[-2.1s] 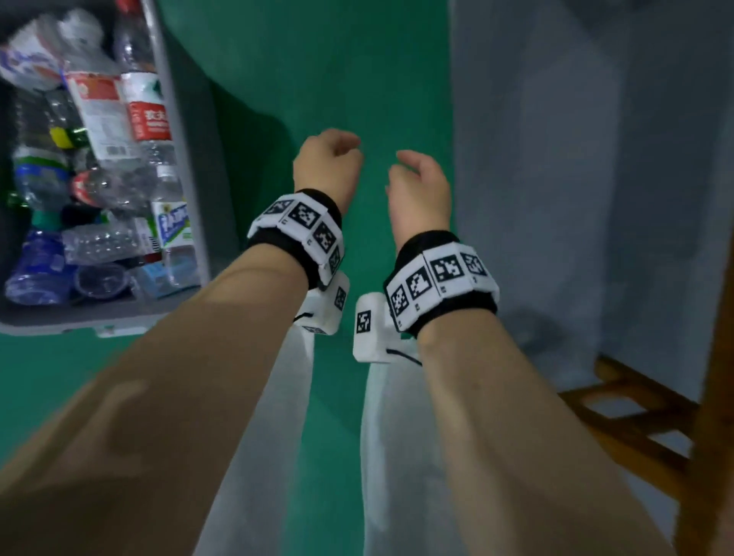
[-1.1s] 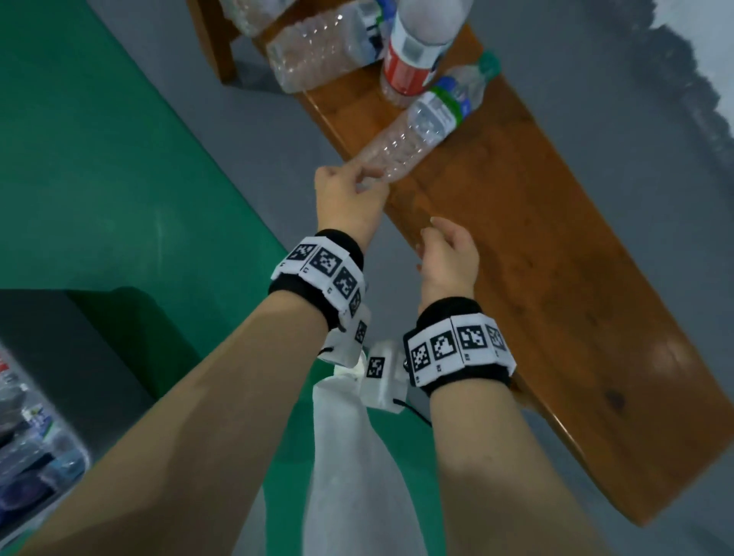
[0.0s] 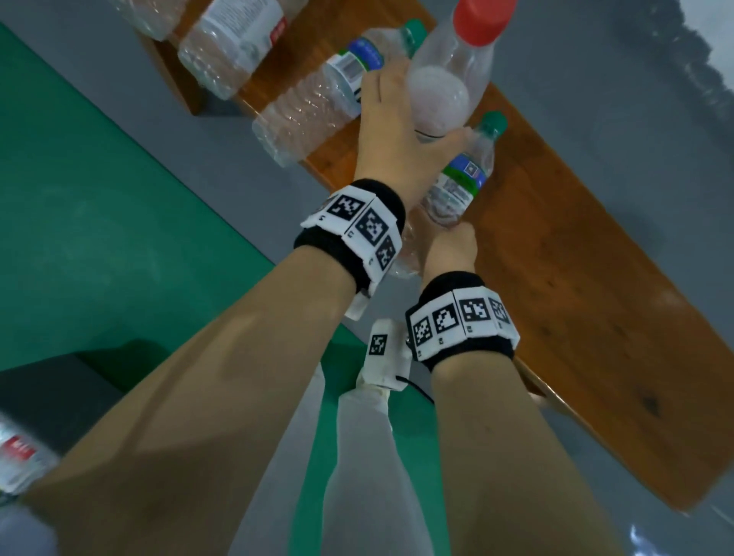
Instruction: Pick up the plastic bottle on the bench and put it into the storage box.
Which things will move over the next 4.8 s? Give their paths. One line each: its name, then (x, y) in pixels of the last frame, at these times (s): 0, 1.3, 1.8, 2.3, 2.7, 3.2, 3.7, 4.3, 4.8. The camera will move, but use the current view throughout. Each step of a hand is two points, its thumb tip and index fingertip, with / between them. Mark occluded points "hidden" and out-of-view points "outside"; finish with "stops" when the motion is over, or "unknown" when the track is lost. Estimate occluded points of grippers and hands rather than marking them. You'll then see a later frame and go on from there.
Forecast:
clear bottle with red cap and red label: (450, 78) (64, 384) outside outside outside stops
clear bottle with green cap: (453, 193) (124, 364) outside outside outside stops
clear bottle with white cap and white label: (239, 37) (239, 37) (239, 37) (239, 37) (239, 37) (239, 37) (239, 37) (238, 10) (266, 8)
clear bottle with green cap: (333, 94) (333, 94) (333, 94) (333, 94) (333, 94) (333, 94) (333, 94) (343, 92) (348, 102)
left hand: (465, 128)/(397, 62) (79, 417)/(34, 401) outside outside outside outside (141, 254)/(160, 251) (261, 91)/(211, 4) (254, 78)/(231, 3)
right hand: (408, 206)/(429, 226) (105, 427)/(127, 387) outside outside outside (10, 417)/(10, 406) (214, 271)/(209, 257) (288, 112)/(318, 68) (294, 101)/(302, 87)

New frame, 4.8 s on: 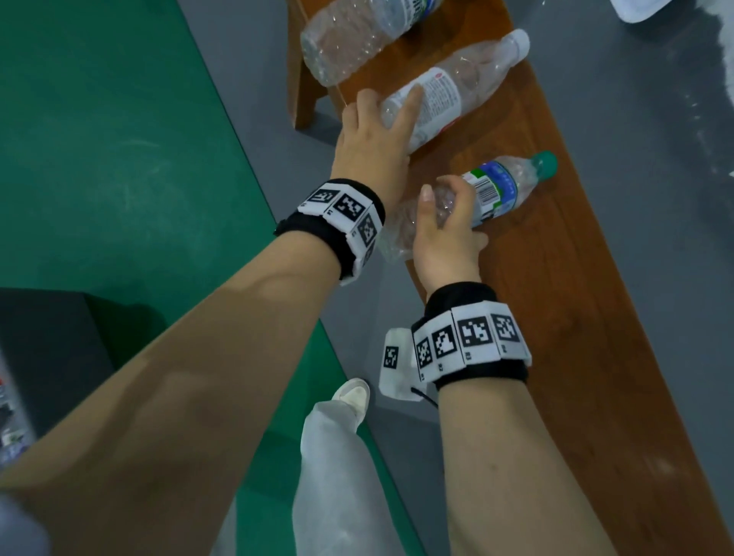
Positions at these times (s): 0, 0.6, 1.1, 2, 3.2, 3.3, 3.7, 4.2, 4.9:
clear bottle with white cap and white label: (436, 99) (164, 171) outside outside outside stops
clear bottle with green cap: (470, 202) (223, 230) outside outside outside stops
clear bottle with green cap: (367, 28) (367, 28) (367, 28) (367, 28) (367, 28) (367, 28) (367, 28) (391, 5) (382, 17)
left hand: (396, 149)/(409, 84) (179, 264)/(167, 192) outside outside outside/(9, 273) (35, 233)/(43, 225) (178, 84)/(191, 81) outside outside
right hand: (429, 189)/(438, 176) (195, 270)/(211, 216) outside outside (22, 267)/(48, 231) (55, 228)/(83, 188) (207, 109)/(239, 59) (333, 9)/outside (317, 8)/outside

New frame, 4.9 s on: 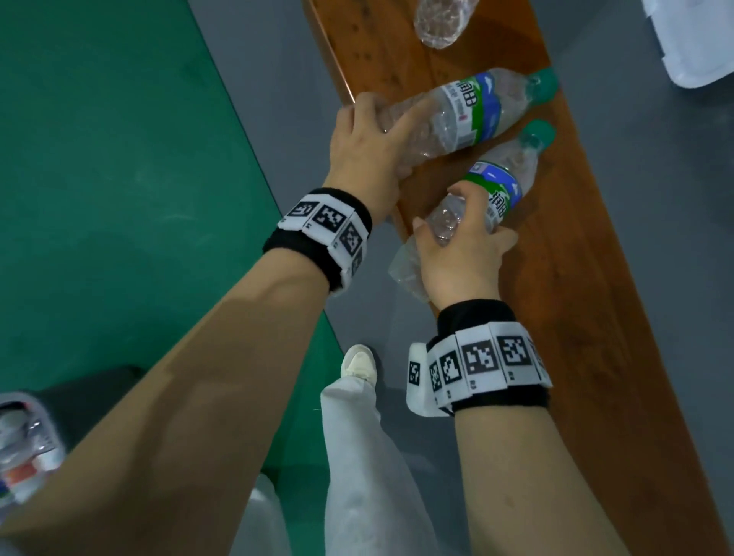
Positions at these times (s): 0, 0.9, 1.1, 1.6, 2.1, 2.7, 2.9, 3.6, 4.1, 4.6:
clear bottle with green cap: (475, 206) (83, 352) (10, 399) outside outside outside outside stops
clear bottle with green cap: (461, 115) outside outside outside outside outside stops
left hand: (396, 162)/(424, 93) outside outside outside outside outside outside (82, 310)/(82, 297) (312, 144)/(305, 112) outside
right hand: (420, 223)/(450, 185) outside outside outside outside outside outside (119, 287)/(120, 252) (374, 146)/(398, 112) outside

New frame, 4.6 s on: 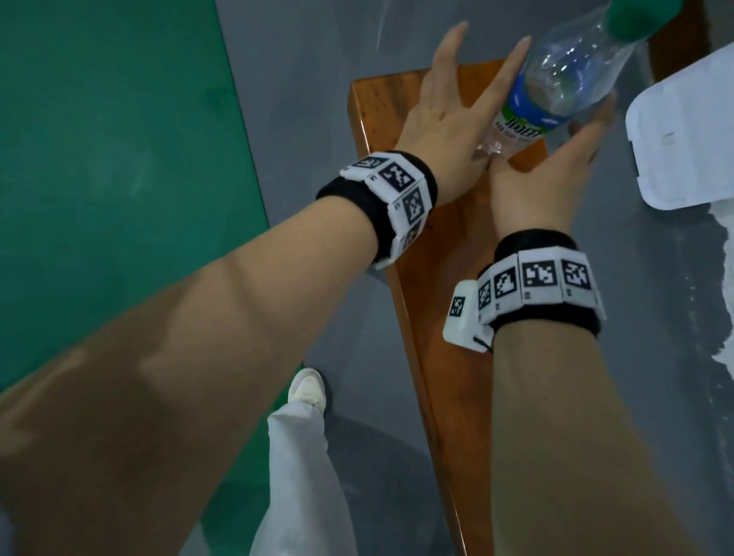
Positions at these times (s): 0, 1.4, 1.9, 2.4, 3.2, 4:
clear bottle with green cap: (556, 83) outside outside outside outside hidden
left hand: (501, 150)/(509, 51) outside outside outside outside outside
right hand: (494, 145)/(606, 102) outside outside outside outside outside

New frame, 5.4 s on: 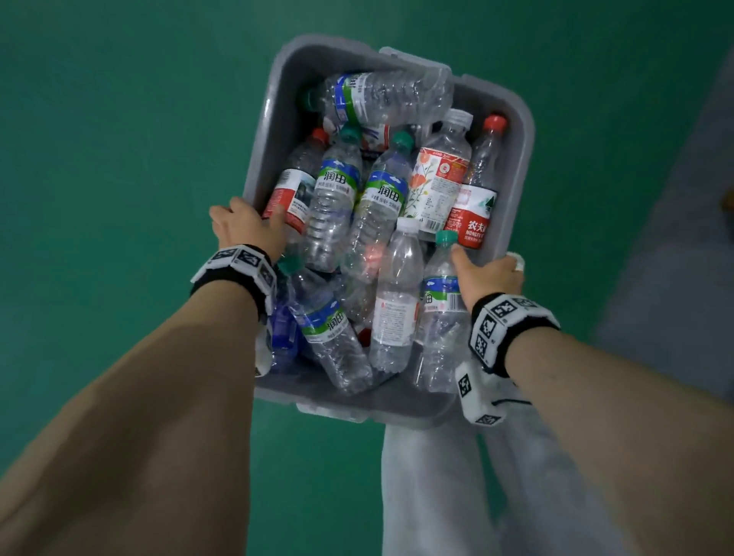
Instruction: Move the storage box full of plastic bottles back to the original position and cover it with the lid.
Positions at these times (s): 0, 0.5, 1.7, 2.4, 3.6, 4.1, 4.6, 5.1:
gray plastic storage box: (384, 232) (671, 83) hidden hidden hidden hidden hidden hidden
left hand: (278, 205)/(244, 213) (513, 57)/(396, 106) unknown
right hand: (454, 245)/(501, 261) outside unknown

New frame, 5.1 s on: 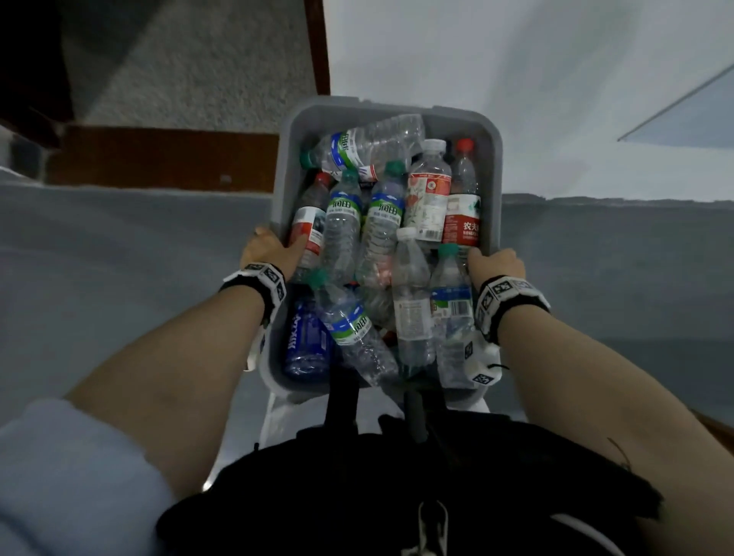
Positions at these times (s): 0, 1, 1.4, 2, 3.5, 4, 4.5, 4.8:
gray plastic storage box: (384, 252) (378, 276) (375, 280) (369, 298) stops
white plastic lid: (389, 194) (389, 194) (389, 194) (389, 194) (391, 221) (391, 245) (387, 288) (387, 296)
left hand: (305, 233)/(266, 238) (333, 284)/(312, 287) (330, 287)/(310, 292) (336, 263)/(332, 267) (354, 220)/(358, 225) (380, 264)/(371, 260) (396, 340)/(397, 297) (390, 350)/(396, 301)
right hand: (472, 252)/(494, 263) (430, 290)/(434, 297) (425, 293)/(431, 298) (404, 245)/(412, 234) (401, 224)/(400, 224) (405, 293)/(419, 302) (396, 352)/(401, 366) (396, 357)/(388, 370)

